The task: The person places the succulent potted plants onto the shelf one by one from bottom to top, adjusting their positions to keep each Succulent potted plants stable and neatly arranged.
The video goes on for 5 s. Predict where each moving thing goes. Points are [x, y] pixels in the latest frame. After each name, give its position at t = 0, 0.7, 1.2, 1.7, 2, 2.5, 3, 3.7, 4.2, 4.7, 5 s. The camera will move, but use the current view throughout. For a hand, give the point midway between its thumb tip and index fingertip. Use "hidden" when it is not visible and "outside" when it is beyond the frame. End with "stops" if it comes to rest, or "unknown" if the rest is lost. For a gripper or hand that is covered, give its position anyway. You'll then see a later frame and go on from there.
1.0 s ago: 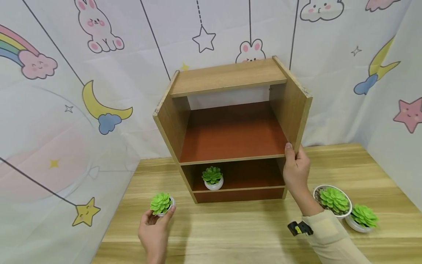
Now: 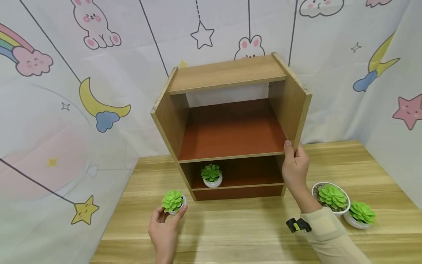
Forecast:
small succulent in white pot: [174, 202] [184, 202] [193, 201] [201, 201] [206, 202] [211, 203] [215, 202] [219, 201] [224, 198] [227, 195] [229, 192]
left hand: [175, 203] [184, 203] [192, 202] [200, 202] [205, 203] [210, 204] [213, 204] [218, 202] [222, 199] [226, 196] [227, 193]

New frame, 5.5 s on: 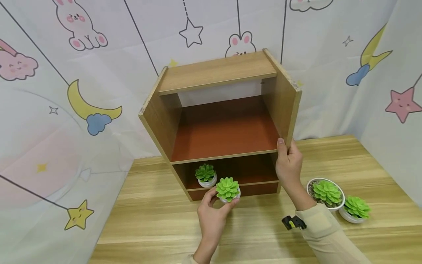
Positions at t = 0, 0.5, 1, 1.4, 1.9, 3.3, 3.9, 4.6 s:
small succulent in white pot: [228, 190] [230, 187] [233, 183] [235, 177] [240, 172] [248, 168] stops
left hand: [226, 191] [228, 189] [231, 185] [235, 179] [239, 173] [245, 169] stops

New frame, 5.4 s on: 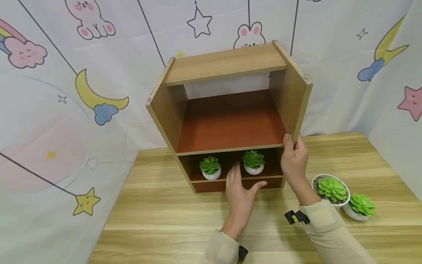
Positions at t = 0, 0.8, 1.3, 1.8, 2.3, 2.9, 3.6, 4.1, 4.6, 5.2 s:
left hand: [248, 172] [234, 176] [230, 182] [200, 173] [179, 164] [172, 150] [178, 137] stops

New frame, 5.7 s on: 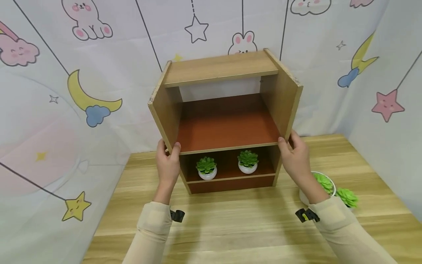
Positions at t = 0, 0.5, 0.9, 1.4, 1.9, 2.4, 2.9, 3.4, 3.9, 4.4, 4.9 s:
right hand: [275, 132] [282, 138] [289, 146] [298, 156] [311, 166] [324, 177] [336, 184] [341, 188] [339, 193] [339, 196] [337, 198]

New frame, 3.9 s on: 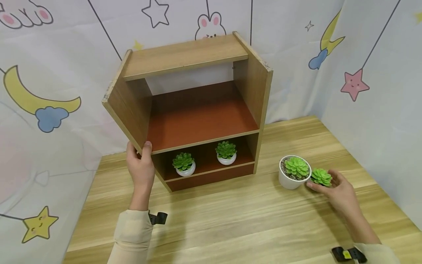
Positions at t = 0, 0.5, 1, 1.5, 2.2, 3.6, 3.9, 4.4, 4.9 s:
small succulent in white pot: [320, 179] [320, 180] [319, 180] [320, 180] [324, 175] [316, 168] [301, 166] [264, 165] [228, 163]
right hand: [314, 175] [314, 177] [312, 179] [314, 179] [320, 176] [310, 166] [295, 163] [263, 162] [233, 160]

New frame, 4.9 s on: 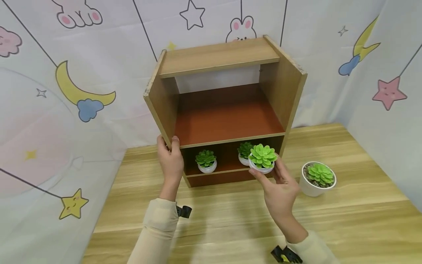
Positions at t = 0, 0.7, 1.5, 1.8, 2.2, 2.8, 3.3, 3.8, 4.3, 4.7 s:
small succulent in white pot: [262, 158] [237, 149] [217, 135] [210, 131] [203, 128] [196, 128] stops
right hand: [257, 160] [231, 151] [211, 138] [207, 133] [199, 132] [193, 129] stops

